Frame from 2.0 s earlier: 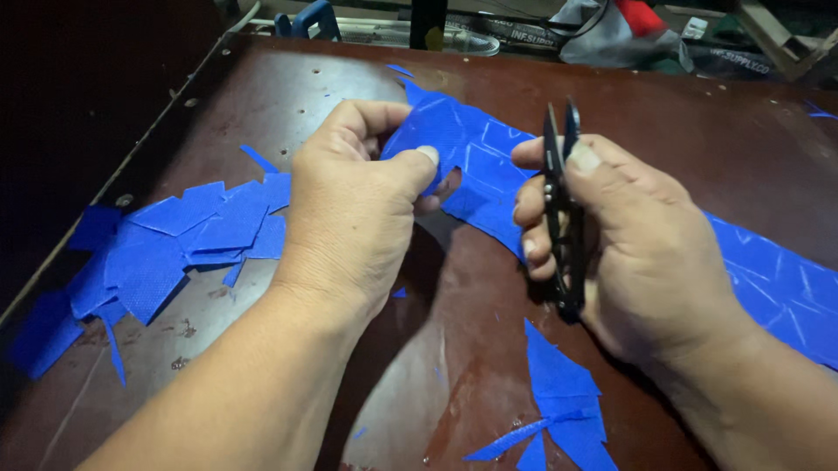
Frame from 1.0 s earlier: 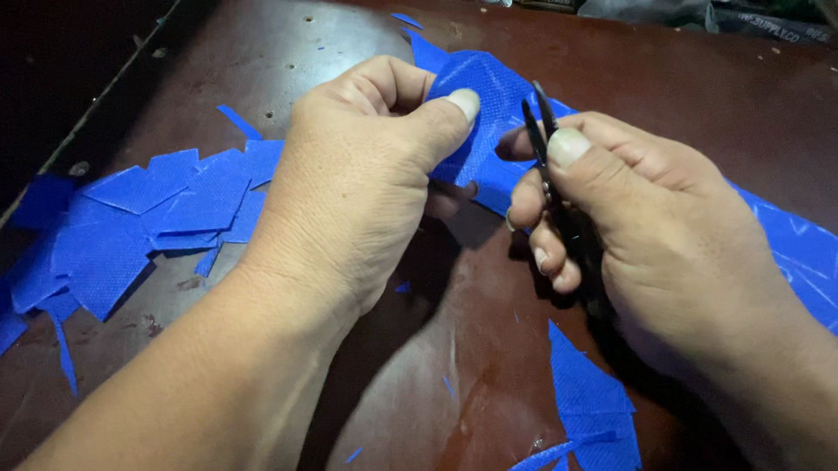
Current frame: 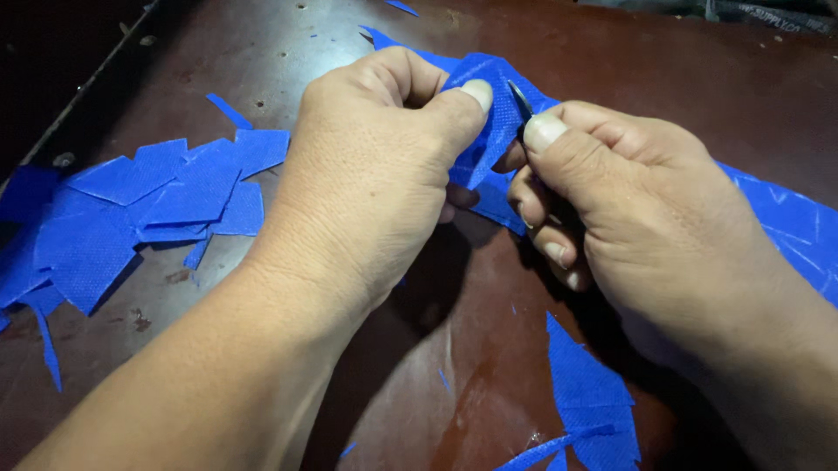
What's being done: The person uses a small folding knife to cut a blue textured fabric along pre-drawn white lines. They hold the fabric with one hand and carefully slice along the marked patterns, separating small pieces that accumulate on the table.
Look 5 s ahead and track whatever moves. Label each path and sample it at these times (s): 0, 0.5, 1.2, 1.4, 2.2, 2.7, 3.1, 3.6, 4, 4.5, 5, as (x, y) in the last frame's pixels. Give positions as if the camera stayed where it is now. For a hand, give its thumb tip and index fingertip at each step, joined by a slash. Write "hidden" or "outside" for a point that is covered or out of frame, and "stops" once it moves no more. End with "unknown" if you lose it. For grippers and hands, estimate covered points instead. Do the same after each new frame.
black thread snips: (540, 150) (527, 116) (524, 115) (523, 115) (525, 116) (528, 115) (529, 114) (530, 115) (530, 116) (532, 113) (536, 111)
small blue fabric piece: (487, 118) (486, 122) (484, 123) (483, 123) (490, 135) (475, 138) (486, 133) (492, 141) (491, 143) (498, 146) (499, 146)
left hand: (475, 89)/(460, 124) (481, 94)/(450, 131) (479, 90)/(451, 134) (480, 92)/(457, 133) (495, 98)/(468, 139) (473, 41)/(463, 125) (491, 100)/(471, 131) (497, 111)/(472, 143) (496, 112)/(470, 145) (506, 121)/(477, 153) (506, 122)/(478, 151)
right hand: (524, 116)/(523, 188) (523, 121)/(536, 194) (520, 124)/(534, 193) (519, 120)/(527, 194) (521, 120)/(535, 194) (524, 119)/(542, 197) (525, 120)/(537, 202) (526, 117)/(542, 185) (524, 118)/(538, 185) (531, 120)/(535, 181) (527, 116)/(532, 173)

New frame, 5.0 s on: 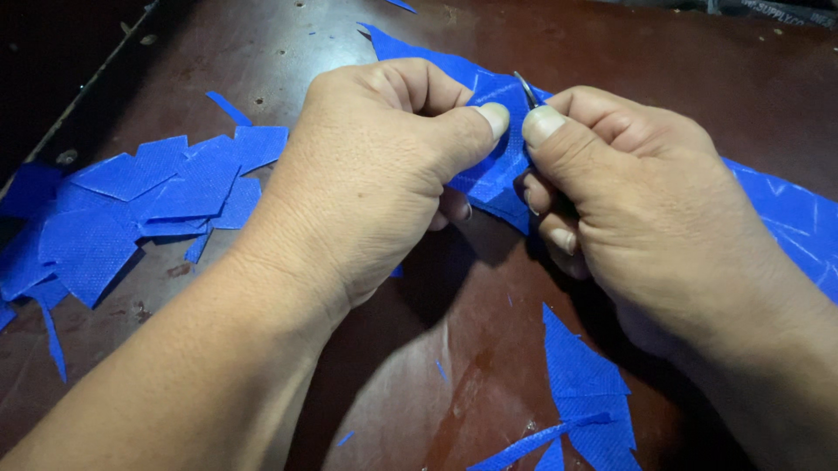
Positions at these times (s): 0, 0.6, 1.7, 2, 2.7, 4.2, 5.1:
black thread snips: (532, 102) (572, 180) (554, 180) (545, 179) (538, 181) (533, 176) (522, 128)
small blue fabric piece: (495, 137) (447, 73) (443, 61) (439, 64) (449, 77) (454, 87) (458, 88)
left hand: (501, 113)/(473, 142) (454, 93)/(444, 81) (465, 75)/(449, 98) (460, 68)/(439, 98) (466, 82)/(450, 115) (462, 66)/(453, 103) (472, 67)/(462, 104)
right hand: (523, 107)/(528, 164) (557, 96)/(530, 97) (557, 111)/(497, 133) (544, 107)/(485, 148) (532, 110)/(491, 165) (527, 115)/(495, 171) (521, 118)/(500, 172)

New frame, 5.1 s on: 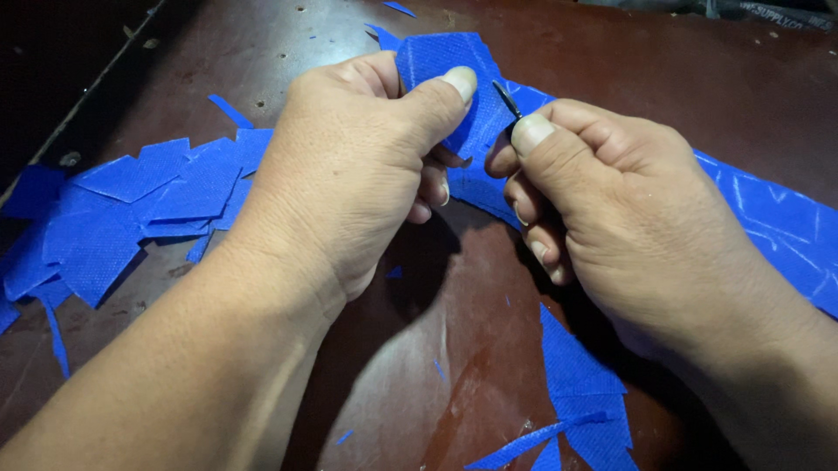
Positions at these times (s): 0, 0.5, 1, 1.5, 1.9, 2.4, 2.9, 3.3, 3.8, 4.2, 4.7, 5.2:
black thread snips: (519, 131) (531, 171) (533, 173) (527, 161) (519, 123) (521, 117) (521, 116) (520, 111) (494, 203) (500, 227) (515, 251) (515, 251)
small blue fabric piece: (456, 92) (465, 95) (473, 108) (473, 112) (474, 119) (483, 127) (485, 132) (489, 137) (398, 68) (408, 74) (413, 76) (428, 85)
thin blue fabric sliver: hidden hidden hidden hidden hidden hidden hidden hidden (489, 183) (458, 205) (471, 216) (471, 216)
left hand: (470, 71)/(460, 107) (475, 71)/(462, 113) (490, 93)/(472, 130) (486, 98)/(473, 130) (475, 74)/(458, 118) (485, 88)/(456, 137) (491, 91)/(450, 146) (496, 98)/(454, 146) (375, 26)/(375, 80) (389, 33)/(381, 81) (395, 30)/(383, 85) (416, 48)/(401, 92)
right hand: (518, 120)/(497, 174) (524, 113)/(519, 204) (526, 106)/(526, 199) (523, 109)/(528, 198) (521, 111)/(528, 198) (524, 113)/(534, 189) (524, 115)/(534, 188) (519, 113)/(525, 182) (476, 215)/(477, 204) (466, 223)/(494, 149) (592, 134)/(582, 94) (507, 197)/(586, 8)

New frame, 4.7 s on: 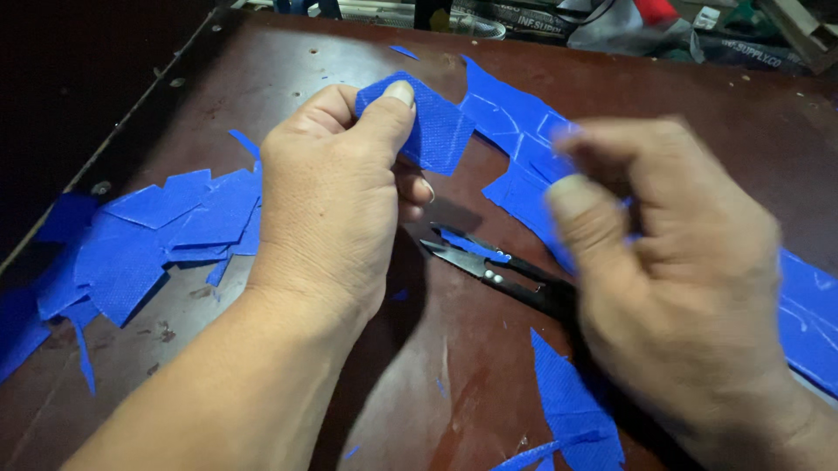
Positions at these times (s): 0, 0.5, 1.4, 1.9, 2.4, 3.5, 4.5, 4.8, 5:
black thread snips: (511, 277) (511, 277) (509, 267) (518, 262) (519, 254) (524, 264) (515, 250) (530, 236) (566, 200)
small blue fabric piece: (419, 123) (432, 131) (437, 132) (433, 127) (433, 126) (435, 123) (430, 124) (424, 123) (424, 119)
long blue fabric strip with white markings: (631, 216) (631, 216) (631, 216) (631, 216) (631, 216) (631, 216) (631, 216) (674, 221) (717, 230)
thin blue fabric sliver: (471, 246) (471, 246) (471, 246) (478, 220) (479, 233) (481, 238) (484, 236) (488, 234) (531, 214)
left hand: (404, 84)/(393, 131) (422, 99)/(409, 137) (426, 94)/(409, 141) (420, 100)/(407, 136) (433, 119)/(414, 138) (437, 118)/(426, 129) (430, 112)/(411, 137) (428, 107)/(413, 125) (432, 120)/(419, 122)
right hand: (576, 176)/(567, 141) (503, 230)/(567, 75) (465, 286)/(484, 252) (476, 279)/(488, 238) (491, 260)/(487, 243) (471, 279)/(500, 120) (481, 255)/(500, 243) (521, 240)/(534, 230) (562, 202)/(543, 184)

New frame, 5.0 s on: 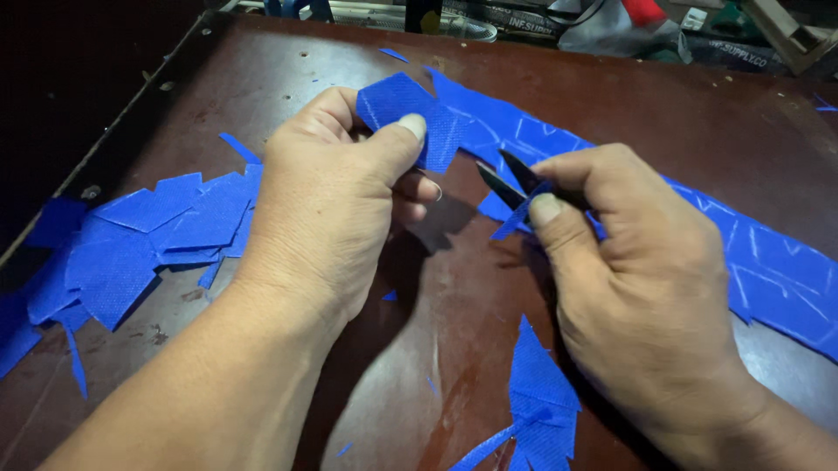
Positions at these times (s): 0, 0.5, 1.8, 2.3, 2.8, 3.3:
black thread snips: (550, 199) (359, 124) (575, 212) (593, 204) (591, 200) (573, 222)
small blue fabric piece: (411, 120) (411, 120) (457, 151) (493, 210) (504, 152) (448, 128)
thin blue fabric sliver: (517, 213) (527, 225) (483, 291) stops
left hand: (419, 121)/(406, 124) (428, 134)/(409, 109) (452, 173)/(466, 134) (457, 216)/(510, 203) (510, 179)/(480, 184) (458, 145)/(457, 153)
right hand: (547, 201)/(528, 183) (548, 164)/(538, 143) (536, 179)/(515, 163) (513, 187)/(516, 170) (512, 189)/(539, 182) (580, 128)/(506, 143)

